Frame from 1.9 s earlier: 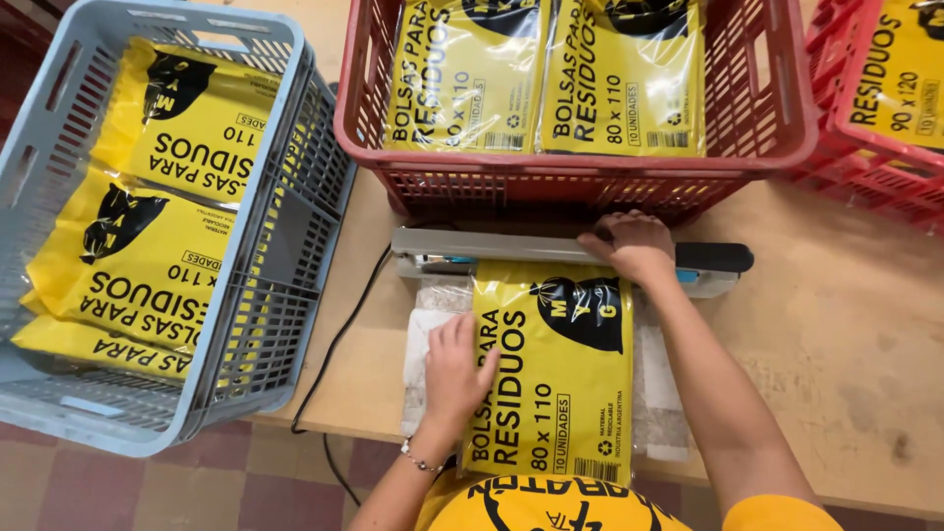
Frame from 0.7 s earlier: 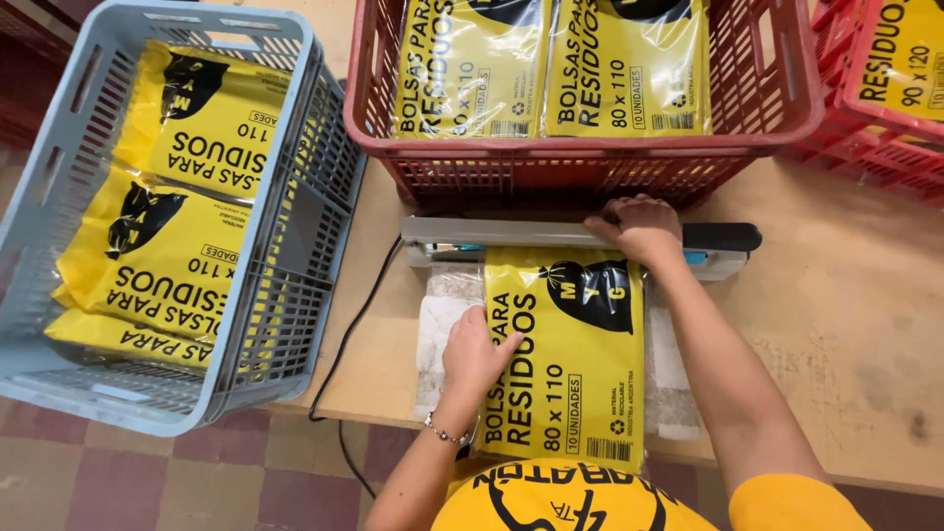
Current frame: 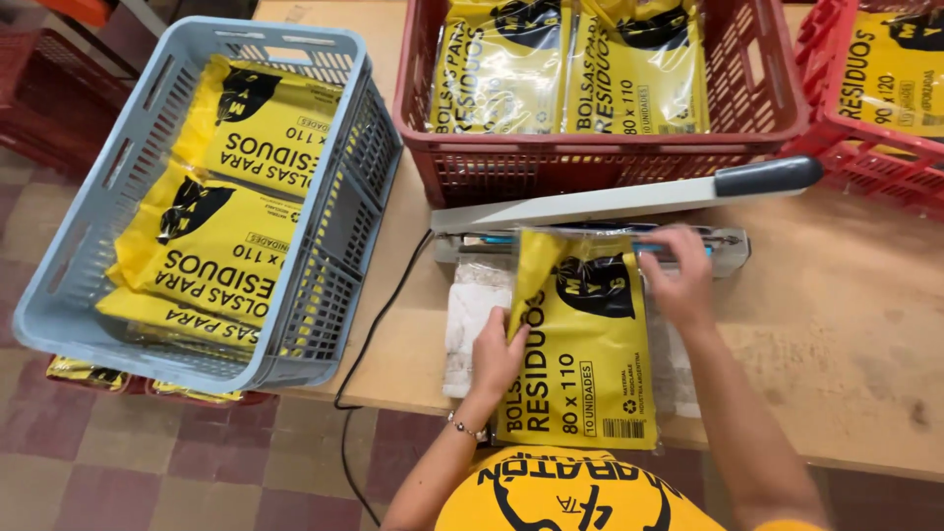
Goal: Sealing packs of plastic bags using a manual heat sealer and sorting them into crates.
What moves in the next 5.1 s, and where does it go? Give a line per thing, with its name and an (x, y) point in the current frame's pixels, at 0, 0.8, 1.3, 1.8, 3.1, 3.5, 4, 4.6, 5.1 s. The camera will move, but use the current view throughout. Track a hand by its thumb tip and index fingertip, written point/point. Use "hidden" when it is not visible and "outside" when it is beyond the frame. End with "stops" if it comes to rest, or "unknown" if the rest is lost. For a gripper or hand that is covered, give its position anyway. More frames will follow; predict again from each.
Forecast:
grey heat sealer lever with black handle: (627, 199) (627, 199) (627, 199) (627, 199) (627, 199) (627, 199) (618, 202) (588, 224) (584, 232)
yellow pack of garbage bags: (578, 339) (542, 174) (518, 66) stops
yellow pack of garbage bags: (214, 248) (214, 248) (242, 243) (126, 87) (576, 335) (571, 339) (571, 343) (574, 345) (575, 317)
left hand: (526, 327)/(521, 325) (221, 253)/(204, 270) (208, 253)/(200, 272) (141, 156)/(107, 168) (498, 251)/(494, 246) (493, 262)/(497, 245) (493, 261)/(491, 252) (499, 248)/(495, 243) (527, 287)/(495, 268)

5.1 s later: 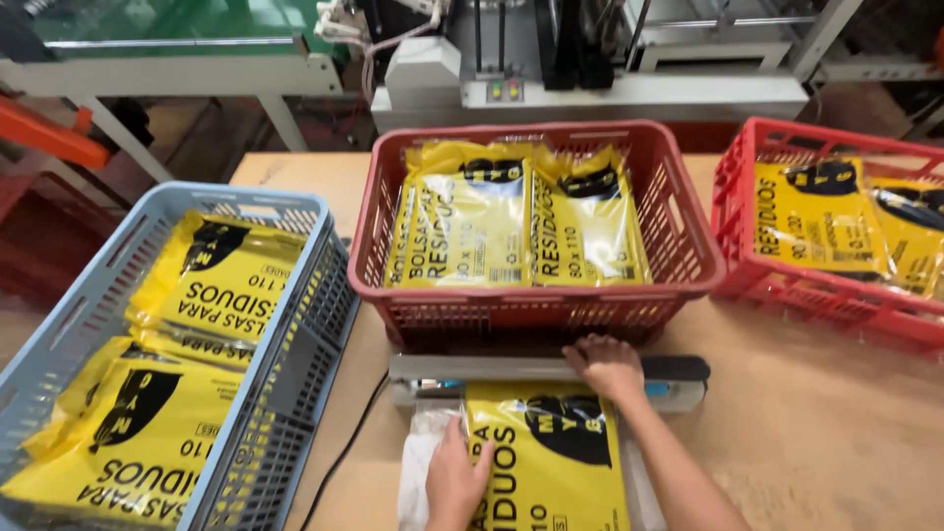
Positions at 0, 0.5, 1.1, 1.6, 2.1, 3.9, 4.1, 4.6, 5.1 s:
grey heat sealer lever with black handle: (549, 369) (549, 368) (548, 370) (545, 370) (559, 365) (581, 341) stops
yellow pack of garbage bags: (546, 469) (544, 442) (542, 443) (544, 458) (548, 506) (466, 225) stops
yellow pack of garbage bags: (125, 440) (125, 440) (125, 440) (125, 440) (125, 440) (186, 430) (192, 429) (98, 379) (533, 511)
left hand: (491, 439)/(458, 416) (496, 443)/(458, 420) (499, 445)/(461, 419) (500, 447)/(460, 417) (505, 458)/(466, 429) (118, 465)/(60, 506) (117, 450)/(109, 458) (172, 418)/(83, 445) (481, 432)/(474, 436)
right hand: (565, 350)/(580, 352) (563, 348)/(577, 353) (564, 350)/(577, 352) (562, 350)/(577, 351) (571, 347)/(575, 343) (673, 392)/(675, 369) (656, 451)/(647, 434) (489, 445)/(486, 387) (595, 457)/(600, 435)

